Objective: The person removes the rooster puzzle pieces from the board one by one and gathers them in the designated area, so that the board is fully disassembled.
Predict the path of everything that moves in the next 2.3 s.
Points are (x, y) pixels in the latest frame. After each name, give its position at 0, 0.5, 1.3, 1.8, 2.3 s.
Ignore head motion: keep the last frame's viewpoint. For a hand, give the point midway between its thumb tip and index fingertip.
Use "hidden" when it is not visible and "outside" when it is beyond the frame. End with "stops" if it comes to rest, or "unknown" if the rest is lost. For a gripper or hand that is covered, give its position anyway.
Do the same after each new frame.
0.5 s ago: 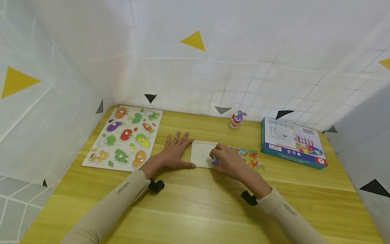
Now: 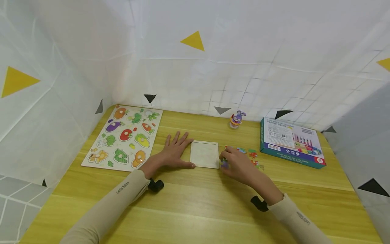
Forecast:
purple rooster puzzle piece: (225, 163) (235, 165) (251, 171) (256, 174) hidden
right hand: (225, 165) (235, 167) (251, 172) (256, 175) unknown

